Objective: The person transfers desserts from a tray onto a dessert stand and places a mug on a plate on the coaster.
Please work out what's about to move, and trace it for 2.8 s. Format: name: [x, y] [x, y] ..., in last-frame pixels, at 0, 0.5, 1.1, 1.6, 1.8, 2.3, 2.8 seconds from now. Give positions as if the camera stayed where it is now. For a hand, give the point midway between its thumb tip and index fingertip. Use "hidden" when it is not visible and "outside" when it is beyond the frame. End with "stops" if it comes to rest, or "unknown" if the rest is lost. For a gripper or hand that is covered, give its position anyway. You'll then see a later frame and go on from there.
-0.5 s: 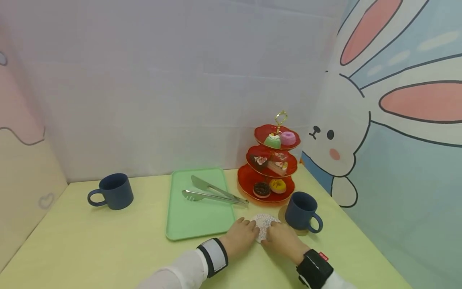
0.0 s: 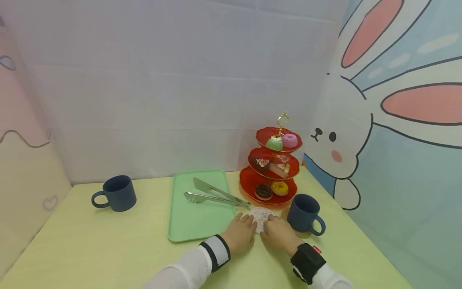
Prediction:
dark blue mug: [120, 193] [120, 193] [120, 192] [123, 192] [135, 186] [175, 262] hidden
left hand: [254, 233] [151, 189] [120, 196] [122, 192] [137, 187] [174, 258] unknown
right hand: [264, 234] [263, 234] [261, 231] [250, 233] [237, 228] [198, 228] unknown

